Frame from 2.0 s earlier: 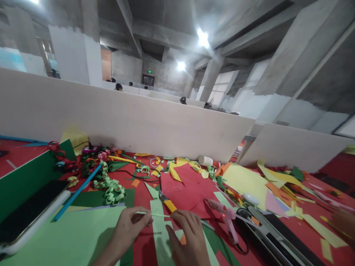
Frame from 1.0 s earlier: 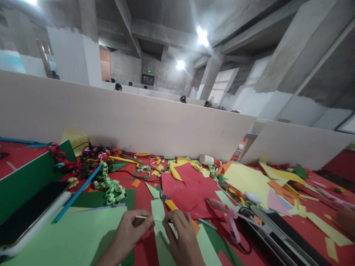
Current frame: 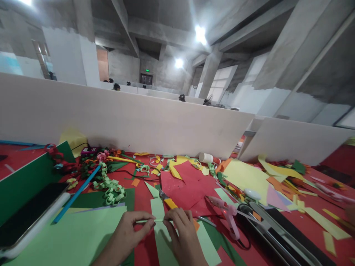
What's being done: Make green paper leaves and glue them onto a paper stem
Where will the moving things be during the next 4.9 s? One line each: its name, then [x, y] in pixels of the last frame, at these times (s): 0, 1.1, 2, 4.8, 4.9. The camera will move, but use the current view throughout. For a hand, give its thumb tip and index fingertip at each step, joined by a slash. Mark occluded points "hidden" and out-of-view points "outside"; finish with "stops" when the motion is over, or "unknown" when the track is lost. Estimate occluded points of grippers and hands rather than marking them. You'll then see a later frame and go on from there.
right hand: [167, 218]/[164, 223] [216, 237]/[217, 235] [219, 221]/[218, 226] unknown

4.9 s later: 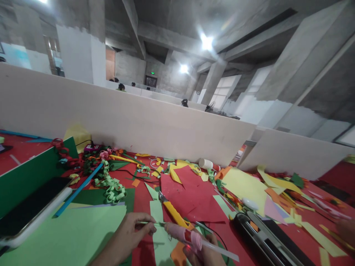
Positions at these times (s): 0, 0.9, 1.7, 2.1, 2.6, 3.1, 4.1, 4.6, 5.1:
thin green paper stem: [156, 223] [154, 213] [155, 216] [154, 217] [156, 219] [156, 220] [157, 223] [156, 223] [155, 225]
left hand: [157, 223]/[157, 225] [152, 210]/[151, 215] [153, 213]/[152, 218] [153, 213]/[153, 220] [154, 216]/[154, 220] [153, 217]/[154, 220] [155, 224]/[156, 225] [153, 214]/[152, 223] [154, 219]/[144, 235]

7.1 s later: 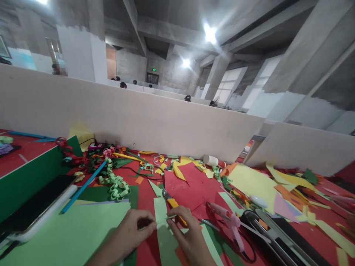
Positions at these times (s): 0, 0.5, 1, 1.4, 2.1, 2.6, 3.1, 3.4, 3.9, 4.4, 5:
thin green paper stem: [160, 221] [159, 221] [162, 218] [159, 213] [175, 194] [180, 192] [168, 193] [158, 191] [156, 188] [197, 154] [161, 186]
light green paper leaf: [156, 190] [156, 190] [156, 190] [156, 190] [157, 190] [148, 204] [142, 219] [142, 219] [142, 219] [142, 219] [142, 216]
left hand: [157, 222]/[156, 230] [157, 222]/[158, 226] [156, 220]/[159, 223] [144, 211]/[146, 213] [145, 190]/[158, 184] [140, 203]/[147, 198] [133, 213]/[149, 200] [135, 215]/[148, 201] [130, 216]/[146, 203] [129, 208]/[141, 199] [140, 214]/[144, 211]
right hand: [169, 218]/[167, 217] [171, 215]/[170, 221] [174, 210]/[176, 223] [174, 208]/[176, 223] [179, 203]/[178, 201] [181, 202]/[180, 199] [165, 205]/[160, 199] [150, 196]/[150, 194] [149, 189]/[149, 199] [193, 160]/[195, 165] [163, 192]/[164, 189]

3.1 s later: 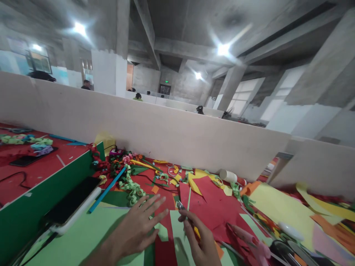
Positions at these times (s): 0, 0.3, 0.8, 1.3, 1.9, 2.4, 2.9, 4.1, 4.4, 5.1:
thin green paper stem: [188, 207] [179, 204] [177, 201] [217, 170] [181, 199] [175, 210] [174, 212] [176, 223] [177, 224] [176, 221]
light green paper leaf: [161, 232] [161, 232] [161, 232] [161, 232] [162, 228] [156, 207] [155, 210] [158, 220] [158, 221] [164, 229]
left hand: [152, 224]/[169, 212] [154, 226]/[167, 214] [150, 226]/[165, 215] [148, 218]/[159, 210] [158, 226]/[162, 224] [152, 208]/[152, 201] [154, 215]/[157, 206] [155, 224]/[163, 217] [155, 223]/[163, 219] [168, 230]/[162, 244]
right hand: [186, 219]/[180, 213] [171, 208]/[170, 206] [170, 201]/[169, 211] [213, 175]/[215, 180] [184, 206]/[183, 203] [183, 215]/[181, 215] [189, 214]/[185, 217] [186, 225]/[185, 223] [184, 223]/[179, 223] [179, 210]/[180, 226]

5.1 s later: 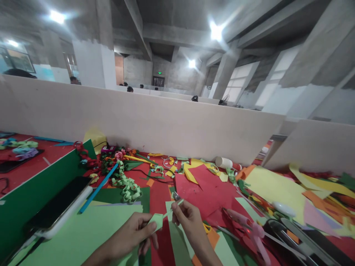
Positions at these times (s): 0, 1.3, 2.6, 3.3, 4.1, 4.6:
thin green paper stem: [169, 212] [151, 193] [151, 202] [155, 210] [152, 210] [151, 211]
light green paper leaf: [156, 222] [140, 211] [140, 213] [138, 219] hidden hidden
left hand: [161, 222]/[155, 236] [146, 203]/[147, 215] [150, 206]/[150, 208] [149, 212]/[153, 211] [146, 209]/[153, 210] [147, 210]/[153, 212]
right hand: [171, 201]/[175, 217] [147, 213]/[143, 217] [182, 187]/[179, 190] [162, 204]/[163, 210] [158, 211]/[155, 214] [155, 212]/[151, 217]

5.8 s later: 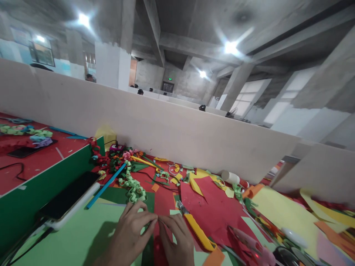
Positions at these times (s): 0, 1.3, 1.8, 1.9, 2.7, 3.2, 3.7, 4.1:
thin green paper stem: [158, 217] [160, 221] [160, 221] [161, 221] [160, 222] stops
light green paper leaf: hidden hidden [148, 246] [147, 244] [154, 248] [157, 248] stops
left hand: [153, 218]/[160, 220] [160, 219]/[159, 225] [161, 220]/[157, 225] [158, 220]/[154, 220] [161, 223]/[161, 223] [162, 225]/[157, 232] [164, 224]/[159, 231] [164, 223]/[160, 233]
right hand: [164, 221]/[158, 219] [165, 220]/[162, 224] [165, 220]/[162, 223] [166, 221]/[163, 221] [166, 224]/[161, 224] [166, 222]/[164, 233] [166, 222]/[164, 230] [166, 222]/[164, 230]

